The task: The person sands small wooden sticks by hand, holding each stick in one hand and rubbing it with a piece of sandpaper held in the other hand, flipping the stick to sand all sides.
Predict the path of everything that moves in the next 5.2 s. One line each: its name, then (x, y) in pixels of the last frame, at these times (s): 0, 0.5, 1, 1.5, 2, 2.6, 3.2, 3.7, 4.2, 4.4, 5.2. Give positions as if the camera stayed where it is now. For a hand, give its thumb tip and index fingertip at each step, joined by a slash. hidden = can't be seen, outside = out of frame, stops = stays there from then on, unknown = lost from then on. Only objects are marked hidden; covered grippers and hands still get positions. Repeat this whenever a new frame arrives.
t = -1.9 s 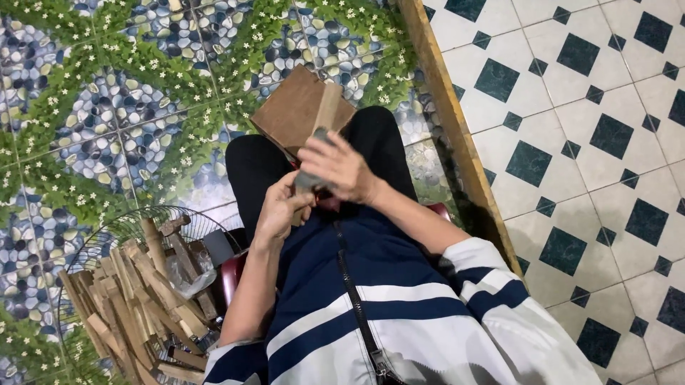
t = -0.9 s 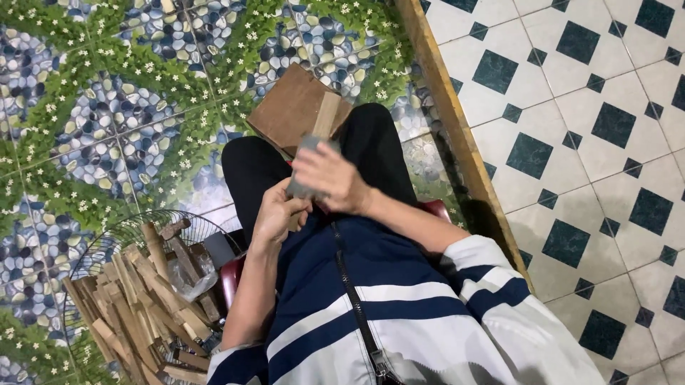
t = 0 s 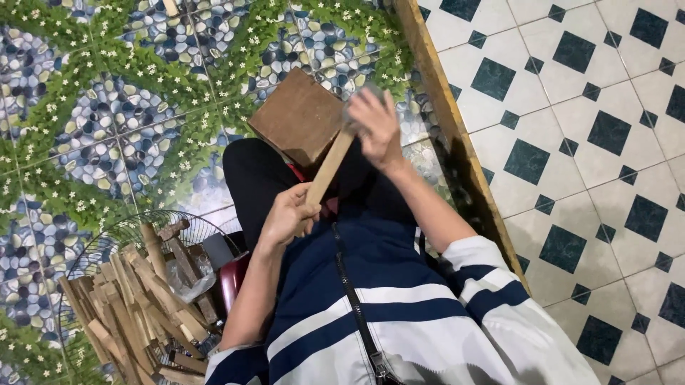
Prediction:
flat wooden stick: (327, 169) (308, 154) (309, 160) (312, 160) (316, 167) (316, 164) (321, 160) (323, 166) (320, 168) (322, 167) (324, 156)
gray sandpaper piece: (362, 109) (309, 169) (314, 171) (320, 157) (332, 139) (322, 157) (355, 116) (341, 119) (334, 129) (345, 124) (372, 107)
left hand: (315, 205)/(318, 183) (294, 186)/(302, 168) (295, 189)/(300, 167) (298, 193)/(305, 177) (303, 194)/(310, 182) (302, 193)/(312, 182) (308, 197)/(312, 181) (314, 205)/(315, 175) (310, 206)/(315, 180) (311, 204)/(315, 180) (306, 192)/(309, 178)
right hand: (353, 120)/(347, 105) (322, 199)/(295, 175) (320, 198)/(297, 176) (317, 177)/(305, 159) (330, 163)/(317, 143) (324, 173)/(308, 157) (355, 130)/(347, 109) (332, 144)/(327, 124) (330, 150)/(319, 134) (330, 146)/(327, 127) (365, 121)/(360, 99)

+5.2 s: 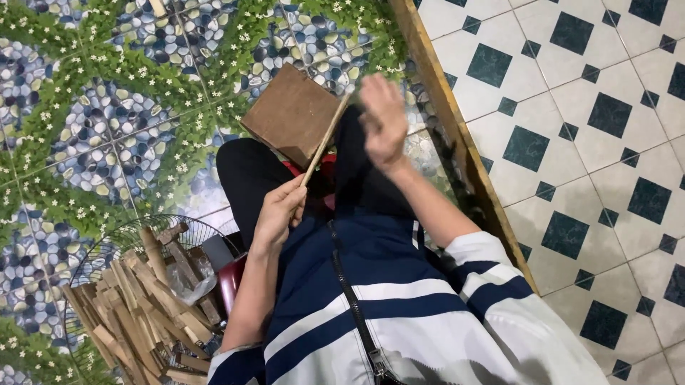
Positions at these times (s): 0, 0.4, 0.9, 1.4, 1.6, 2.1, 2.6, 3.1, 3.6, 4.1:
gray sandpaper piece: (366, 99) (317, 146) (308, 164) (310, 168) (330, 137) (311, 156) (338, 115) (352, 106) (338, 126) (321, 160)
left hand: (303, 190)/(306, 175) (308, 196)/(305, 179) (305, 201)/(301, 179) (307, 201)/(300, 179) (311, 203)/(304, 181) (306, 198)/(301, 177) (308, 204)/(305, 178) (315, 205)/(312, 177) (317, 201)/(316, 174) (315, 199)/(317, 175)
right hand: (360, 115)/(354, 92) (326, 169)/(304, 149) (317, 184)/(295, 165) (314, 195)/(295, 173) (332, 155)/(316, 139) (319, 191)/(298, 160) (329, 144)/(324, 120) (347, 128)/(336, 109) (343, 152)/(322, 132) (338, 188)/(311, 164)

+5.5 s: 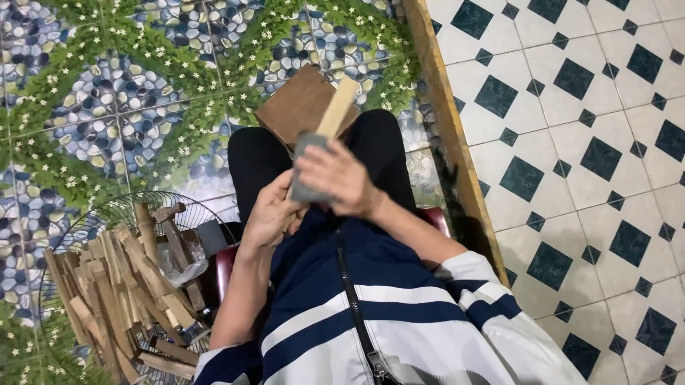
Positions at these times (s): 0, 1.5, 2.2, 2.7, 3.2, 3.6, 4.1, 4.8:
flat wooden stick: (319, 144) (325, 162) (315, 169) (327, 169) (328, 169) (324, 164) (322, 157) (320, 168)
gray sandpaper piece: (312, 168) (375, 105) (336, 131) (352, 124) (355, 122) (327, 147) (312, 167) (333, 141)
left hand: (305, 199)/(308, 167) (312, 205)/(315, 173) (305, 205)/(307, 177) (313, 206)/(314, 179) (312, 206)/(313, 179) (310, 202)/(312, 189) (305, 202)/(307, 180) (311, 202)/(312, 174)
right hand: (328, 197)/(301, 169) (365, 120)/(366, 104) (329, 153)/(325, 134) (342, 145)/(340, 128) (345, 140)/(343, 124) (334, 165)/(319, 148) (316, 182)/(304, 163) (338, 160)/(326, 142)

